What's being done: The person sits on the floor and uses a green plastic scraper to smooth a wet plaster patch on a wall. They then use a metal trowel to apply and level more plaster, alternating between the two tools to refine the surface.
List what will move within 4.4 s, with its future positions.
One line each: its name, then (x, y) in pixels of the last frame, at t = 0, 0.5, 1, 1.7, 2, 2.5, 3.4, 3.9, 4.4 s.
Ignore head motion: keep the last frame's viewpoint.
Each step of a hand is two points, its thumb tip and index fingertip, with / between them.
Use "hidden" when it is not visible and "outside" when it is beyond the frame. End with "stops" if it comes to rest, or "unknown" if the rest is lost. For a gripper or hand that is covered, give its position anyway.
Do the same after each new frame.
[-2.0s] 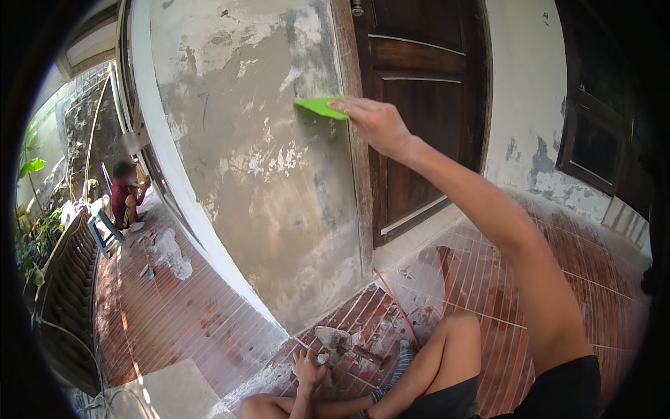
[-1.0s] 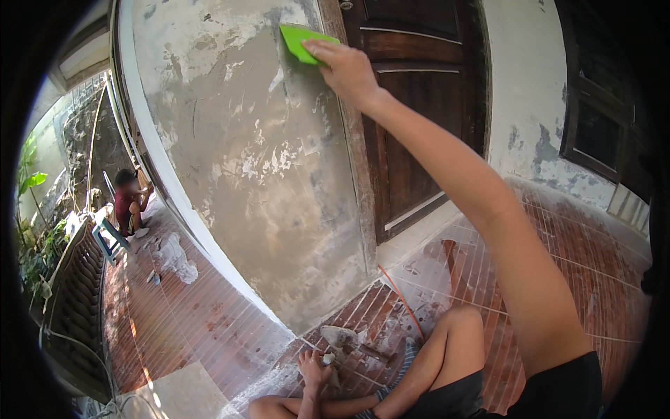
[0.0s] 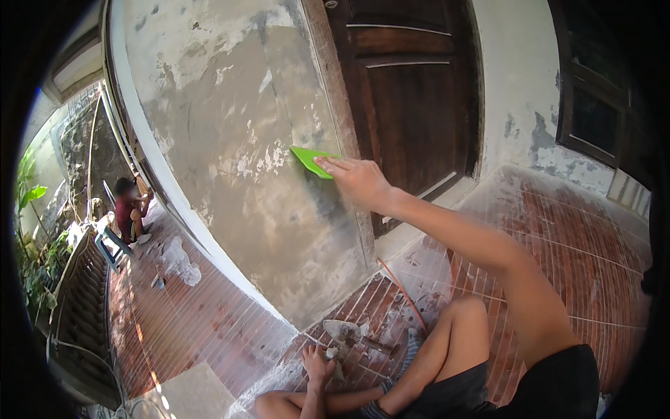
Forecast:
green plastic scraper: (315, 161) (314, 162) (304, 149) (319, 125) (331, 122) (325, 167) (312, 89) (329, 202) (330, 190)
right hand: (340, 174)/(317, 157) (325, 179)/(309, 159) (316, 166)/(307, 146) (330, 148)/(316, 122) (347, 147)/(336, 121) (345, 182)/(327, 158) (340, 110)/(316, 89) (353, 212)/(323, 203) (347, 206)/(324, 190)

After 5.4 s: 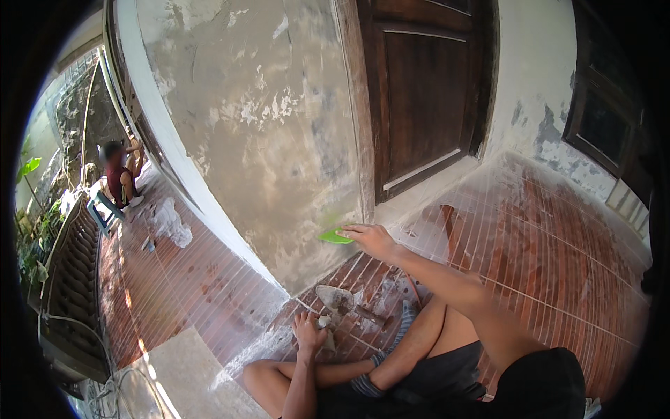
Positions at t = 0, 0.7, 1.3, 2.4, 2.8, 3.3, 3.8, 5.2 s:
green plastic scraper: (337, 236) (297, 75) (289, 5) (302, 78) (285, 156) (297, 177) (297, 180) (296, 123)
right hand: (359, 236)/(337, 225) (319, 95)/(291, 74) (316, 29)/(293, 8) (331, 111)/(306, 83) (318, 162)/(288, 145) (325, 183)/(292, 178) (323, 187)/(291, 178) (311, 151)/(292, 123)

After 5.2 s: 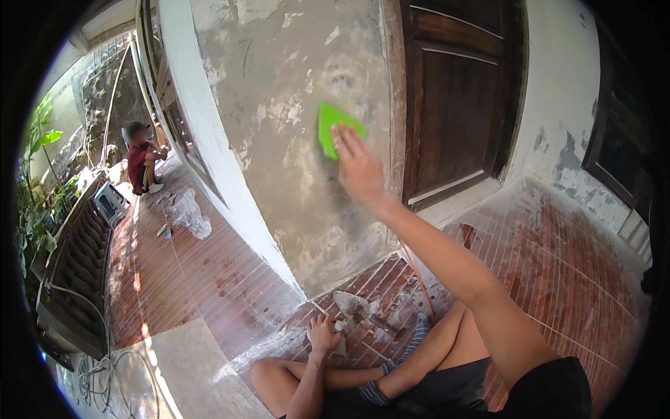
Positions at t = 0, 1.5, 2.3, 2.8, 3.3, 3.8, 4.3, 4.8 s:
green plastic scraper: (337, 130) (342, 119) (363, 51) (315, 102) (294, 175) (310, 235) (359, 310) (368, 208)
right hand: (349, 159)/(334, 130) (373, 135)/(352, 111) (367, 85)/(356, 59) (347, 124)/(324, 108) (326, 173)/(298, 164) (339, 238)/(316, 227) (366, 313)/(365, 307) (375, 214)/(371, 209)

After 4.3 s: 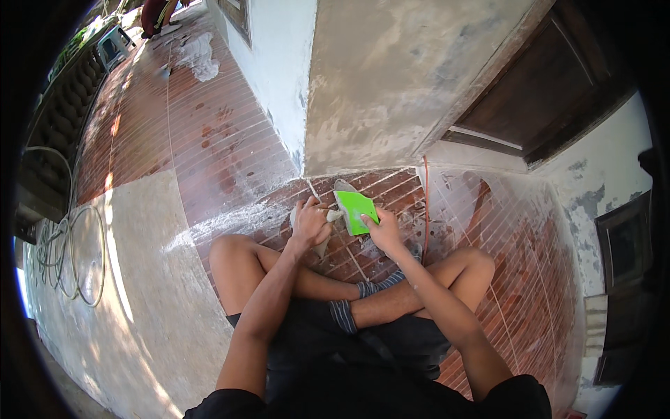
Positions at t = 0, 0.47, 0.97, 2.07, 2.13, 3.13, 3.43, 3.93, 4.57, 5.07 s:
green plastic scraper: (357, 211) (439, 106) (397, 18) outside outside outside (380, 21) outside hidden (393, 9)
right hand: (364, 217)/(364, 210) (445, 117)/(440, 109) (409, 48)/(391, 13) outside outside outside (405, 31)/(395, 17) outside unknown

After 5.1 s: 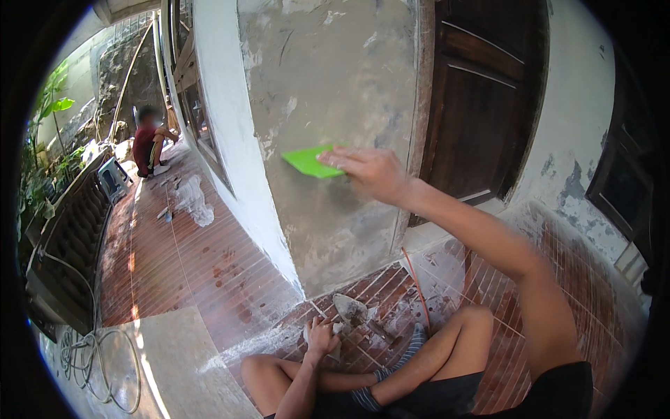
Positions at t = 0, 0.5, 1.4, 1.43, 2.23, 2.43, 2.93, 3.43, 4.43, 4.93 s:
green plastic scraper: (315, 161) (291, 192) (374, 46) (379, 41) (347, 154) (347, 226) (317, 215) (358, 95) outside (278, 90)
right hand: (348, 162)/(326, 149) (311, 206)/(285, 200) (385, 77)/(369, 56) (384, 78)/(369, 55) (371, 172)/(351, 151) (372, 220)/(350, 215) (344, 213)/(321, 208) (374, 125)/(363, 97) (339, 24)/(322, 3) (320, 100)/(289, 94)

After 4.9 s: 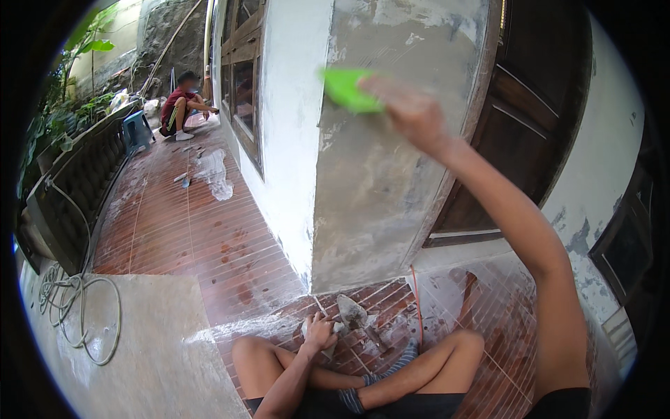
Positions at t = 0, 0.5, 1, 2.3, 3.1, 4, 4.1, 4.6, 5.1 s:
green plastic scraper: (352, 90) (340, 124) (326, 158) (370, 79) (345, 108) (399, 59) (439, 51) (405, 72) (321, 164)
right hand: (386, 110)/(362, 96) (382, 130)/(359, 114) (349, 175)/(326, 158) (393, 98)/(388, 85) (374, 116)/(368, 105) (414, 93)/(408, 68) (437, 79)/(438, 52) (418, 106)/(410, 83) (358, 175)/(339, 157)

